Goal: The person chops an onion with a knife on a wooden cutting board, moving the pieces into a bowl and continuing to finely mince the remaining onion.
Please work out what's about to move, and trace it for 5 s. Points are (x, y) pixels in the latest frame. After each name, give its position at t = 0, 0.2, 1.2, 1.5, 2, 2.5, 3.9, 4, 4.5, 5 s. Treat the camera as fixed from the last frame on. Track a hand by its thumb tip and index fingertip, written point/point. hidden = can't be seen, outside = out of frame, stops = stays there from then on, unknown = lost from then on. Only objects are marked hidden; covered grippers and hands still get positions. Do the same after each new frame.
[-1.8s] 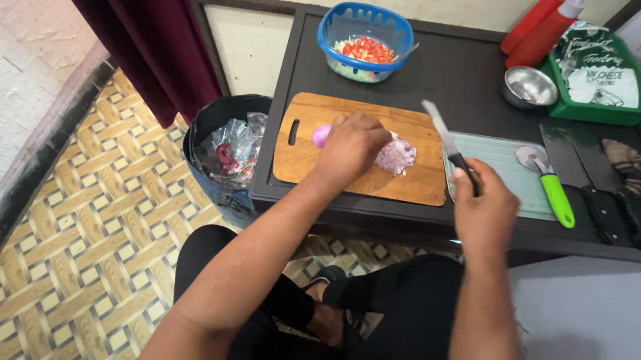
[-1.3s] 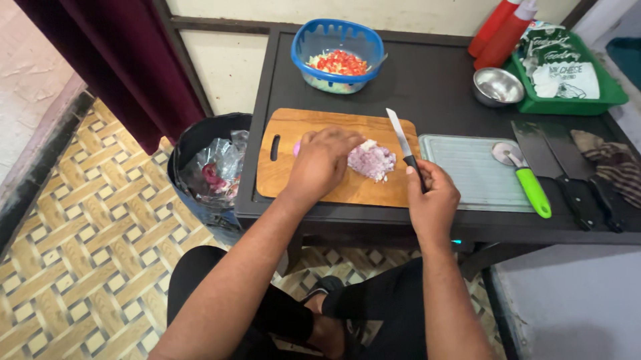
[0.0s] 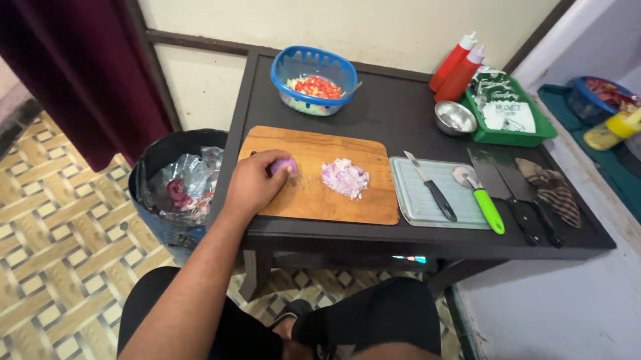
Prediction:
small black-handled knife: (431, 186) (431, 186) (431, 186) (427, 182) (334, 205) (313, 205) (297, 224) (297, 220) (291, 214) (295, 221)
peeled red onion half: (283, 168) (282, 167) (286, 174) (299, 182) (308, 183) (306, 186) (298, 189) stops
left hand: (286, 170)/(284, 155) (286, 170)/(283, 155) (292, 184)/(289, 161) (305, 193)/(309, 171) (310, 191)/(316, 175) (310, 196)/(313, 175) (308, 196)/(309, 180) stops
right hand: outside/(286, 355) outside (429, 181)/(438, 169) (428, 198)/(437, 191) (342, 230)/(352, 209) (336, 229)/(341, 207) (330, 234)/(337, 216) (334, 237)/(342, 217) (321, 216)/(323, 194) (331, 228)/(336, 211)

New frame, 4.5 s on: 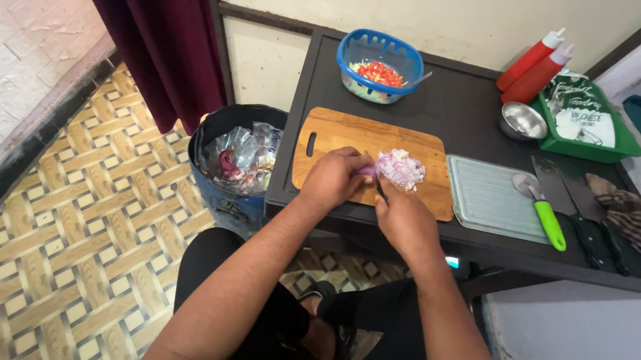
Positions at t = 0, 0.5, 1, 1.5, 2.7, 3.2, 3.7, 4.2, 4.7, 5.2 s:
small black-handled knife: (381, 190) (388, 198) (386, 201) (380, 193) (430, 215) (408, 184) (419, 202) (430, 205) (448, 175) (460, 213)
peeled red onion half: (365, 170) (367, 173) (364, 172) (364, 172) (357, 163) (348, 151) stops
left hand: (369, 182)/(371, 165) (369, 183)/(372, 163) (368, 184)/(370, 168) (371, 182)/(371, 167) (368, 170)/(368, 163) (362, 167)/(361, 161) (363, 169)/(363, 162) (375, 177)/(370, 174) (427, 178)/(439, 165) (398, 160)/(411, 155)
right hand: (379, 202)/(383, 180) (389, 214)/(395, 198) (388, 224)/(396, 206) (377, 201)/(383, 183) (438, 232)/(444, 219) (418, 196)/(420, 184) (434, 210)/(432, 198) (444, 215)/(442, 203) (454, 186)/(453, 175) (476, 223)/(476, 209)

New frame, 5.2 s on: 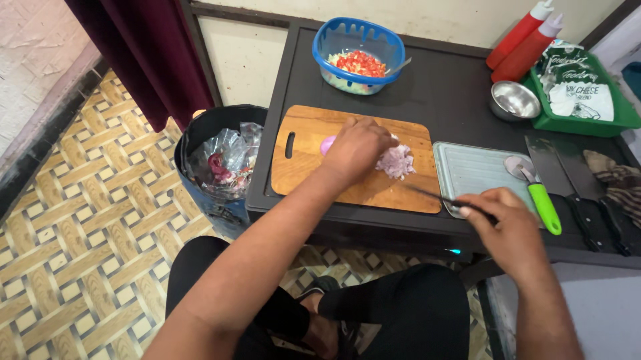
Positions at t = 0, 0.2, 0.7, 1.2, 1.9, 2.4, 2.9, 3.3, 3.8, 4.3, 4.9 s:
small black-handled knife: (448, 201) (445, 197) (400, 186) (376, 190) (373, 188) (376, 199) (371, 190) (373, 198) (367, 183) (371, 190) (384, 204)
left hand: (380, 151)/(393, 144) (369, 156)/(375, 139) (364, 182)/(359, 174) (362, 180)/(363, 172) (362, 178)/(358, 172) (360, 177)/(357, 167) (360, 181)/(359, 174) (356, 176)/(354, 172) (359, 180)/(356, 177) (357, 180)/(353, 176) (355, 182)/(353, 168)
right hand: (464, 211)/(464, 196) (460, 210)/(458, 197) (408, 210)/(415, 199) (379, 214)/(384, 194) (375, 211)/(381, 195) (383, 229)/(388, 206) (372, 209)/(377, 192) (381, 229)/(386, 209) (370, 201)/(374, 186) (375, 215)/(381, 197) (385, 228)/(392, 202)

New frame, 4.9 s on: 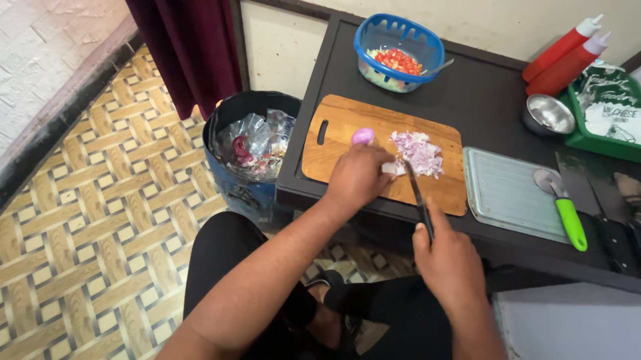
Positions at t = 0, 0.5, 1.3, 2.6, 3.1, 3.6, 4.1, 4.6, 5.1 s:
small black-handled knife: (420, 201) (405, 195) (403, 201) (402, 195) (401, 201) (398, 191) (406, 203) (397, 191) (405, 207)
left hand: (392, 177)/(392, 163) (390, 178)/(388, 169) (388, 178)/(386, 176) (384, 177)/(386, 172) (387, 179)/(382, 178) (387, 179)/(384, 176) (384, 179)/(379, 171) (386, 177)/(385, 174) (387, 178)/(381, 176)
right hand: (419, 225)/(427, 200) (406, 224)/(413, 194) (409, 244)/(411, 211) (405, 223)/(408, 195) (406, 241)/(409, 209) (401, 217)/(403, 189) (414, 246)/(416, 212) (400, 219)/(404, 191) (408, 242)/(411, 209)

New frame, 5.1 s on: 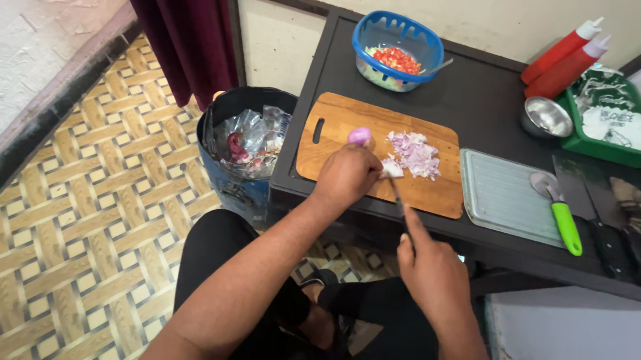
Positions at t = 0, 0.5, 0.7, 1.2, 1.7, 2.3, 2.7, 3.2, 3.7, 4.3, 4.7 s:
small black-handled knife: (400, 204) (397, 201) (396, 198) (389, 194) (396, 199) (393, 204) (396, 201) (390, 195) (395, 209) (441, 203) (456, 191)
red onion slices: (391, 169) (393, 169) (392, 168) (391, 168) (395, 168) (394, 167) (395, 168) (397, 169) (397, 173) (410, 169) hidden
left hand: (382, 175)/(376, 172) (380, 173)/(380, 171) (381, 173)/(379, 170) (376, 173)/(377, 173) (383, 175)/(381, 172) (377, 170)/(377, 171) (377, 168)/(377, 167) (378, 172)/(376, 168) (379, 157)/(373, 154) (378, 160)/(372, 157) (393, 160)/(388, 154)
right hand: (403, 239)/(406, 206) (399, 227)/(402, 196) (399, 228)/(402, 197) (392, 223)/(396, 193) (397, 226)/(402, 195) (396, 242)/(400, 209) (399, 233)/(404, 201) (394, 227)/(398, 195) (408, 236)/(411, 209) (452, 217)/(454, 204) (469, 208)/(470, 195)

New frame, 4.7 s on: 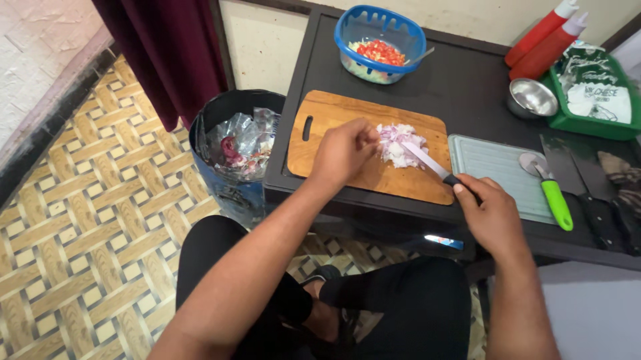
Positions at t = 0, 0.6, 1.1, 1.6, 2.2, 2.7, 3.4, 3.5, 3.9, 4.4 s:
small black-handled knife: (442, 173) (422, 171) (399, 175) (405, 175) (403, 182) (391, 182) (384, 186) (385, 187) (386, 174) (384, 186)
peeled red onion half: hidden hidden hidden hidden (352, 131) (365, 154) stops
left hand: (377, 147)/(372, 142) (363, 133)/(360, 128) (388, 126)/(396, 110) (369, 115)/(389, 92) (354, 143)/(358, 123) (373, 165)/(373, 149) (369, 167)/(369, 148) stops
right hand: (455, 188)/(456, 176) (436, 186)/(437, 176) (408, 191)/(412, 180) (413, 192)/(417, 183) (415, 200)/(418, 189) (392, 199)/(399, 178) (386, 203)/(390, 187) (388, 205)/(393, 186) (386, 192)/(390, 172) (385, 202)/(392, 182)

